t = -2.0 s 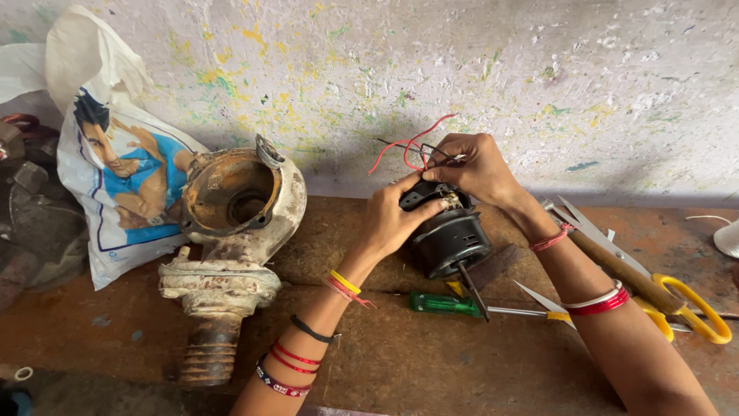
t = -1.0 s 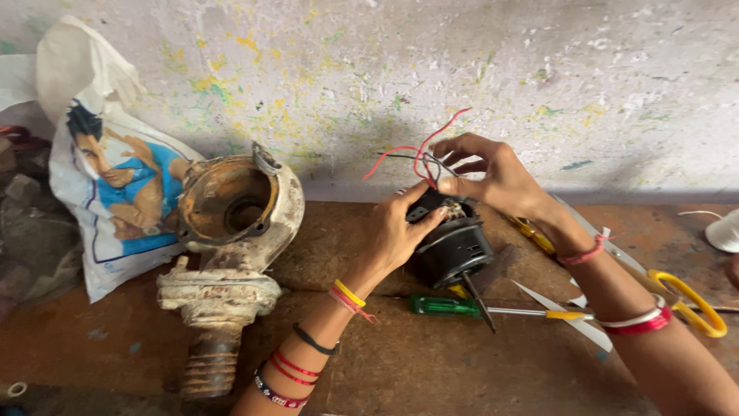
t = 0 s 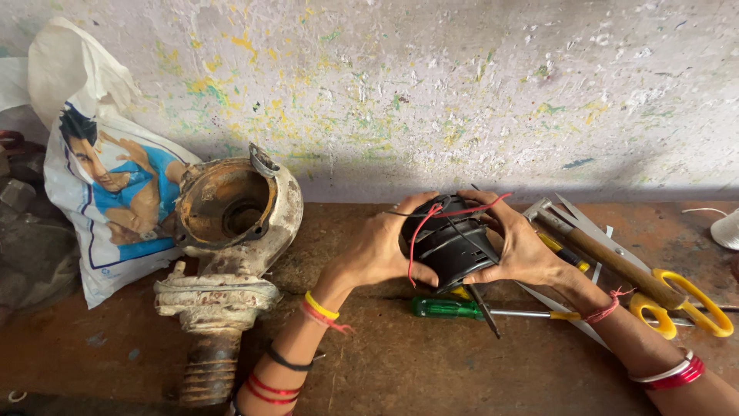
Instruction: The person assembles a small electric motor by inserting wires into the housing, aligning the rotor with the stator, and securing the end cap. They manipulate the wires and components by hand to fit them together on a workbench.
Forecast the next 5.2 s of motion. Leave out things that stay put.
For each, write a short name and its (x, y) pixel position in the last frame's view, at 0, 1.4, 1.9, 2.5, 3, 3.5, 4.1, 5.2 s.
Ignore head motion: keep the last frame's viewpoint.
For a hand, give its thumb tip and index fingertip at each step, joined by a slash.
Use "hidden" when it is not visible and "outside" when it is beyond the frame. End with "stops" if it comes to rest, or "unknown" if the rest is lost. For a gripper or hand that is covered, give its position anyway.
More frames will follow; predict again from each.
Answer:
black electric motor with shaft and wires: (448, 239) (447, 228) (445, 228) (451, 225) (455, 224) (454, 221) (458, 220) (451, 237)
left hand: (436, 293)/(434, 195) (437, 278)/(424, 187) (438, 277)/(420, 196) (439, 284)/(423, 206) (454, 279)/(431, 203) (450, 270)/(439, 209) (459, 267)/(428, 205) (424, 209)/(415, 220)
right hand: (465, 286)/(461, 192) (459, 275)/(465, 182) (465, 265)/(469, 179) (482, 257)/(466, 183) (488, 257)/(475, 172) (487, 256)/(489, 199) (490, 254)/(490, 207) (482, 210)/(471, 224)

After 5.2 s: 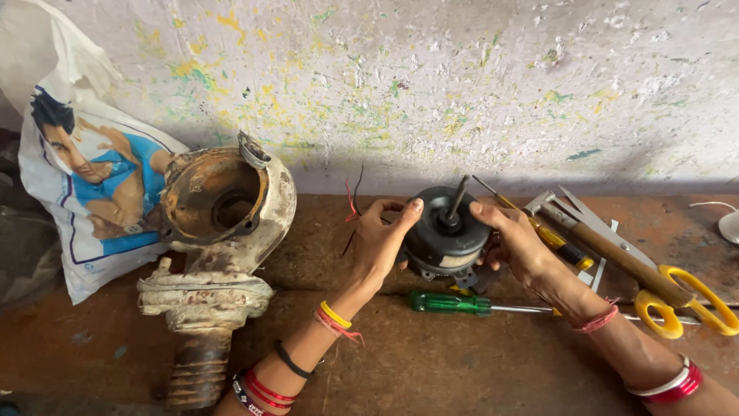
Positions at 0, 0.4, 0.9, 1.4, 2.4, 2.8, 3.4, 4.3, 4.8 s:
black electric motor with shaft and wires: (446, 233) (446, 226) (446, 223) (447, 227) (445, 228) (445, 229) (448, 226) (453, 219) (470, 208)
left hand: (417, 206)/(407, 216) (418, 207)/(413, 214) (427, 215)/(420, 214) (433, 219)/(432, 227) (420, 217)/(428, 223) (419, 215)/(429, 227) (402, 204)/(387, 186) (420, 260)/(415, 239) (442, 220)/(430, 161)
right hand: (477, 206)/(465, 220) (481, 198)/(473, 224) (447, 252)/(459, 180) (446, 266)/(436, 198) (439, 267)/(440, 190) (441, 268)/(436, 202) (449, 257)/(461, 180) (465, 259)/(462, 165) (488, 252)/(497, 180)

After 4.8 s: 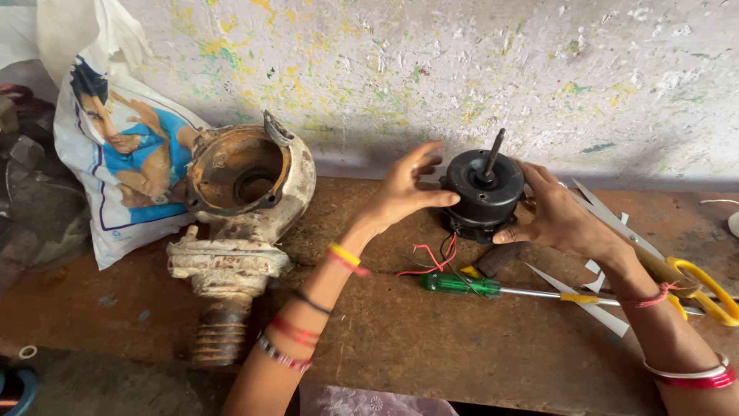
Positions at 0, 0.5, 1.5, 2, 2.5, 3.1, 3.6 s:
black electric motor with shaft and wires: (480, 194) (459, 193) (451, 193) (441, 194) (436, 194) stops
left hand: (454, 202)/(444, 146) (457, 212)/(424, 175) (478, 217)/(441, 145) (461, 212)/(445, 161) (455, 213)/(436, 149) (394, 153)/(402, 134) (388, 150)/(405, 151)
right hand: (496, 236)/(508, 167) (497, 213)/(510, 174) (492, 180)/(480, 185) (469, 237)/(467, 219) (466, 228)/(461, 211) (459, 244)/(476, 176) (450, 257)/(476, 174)

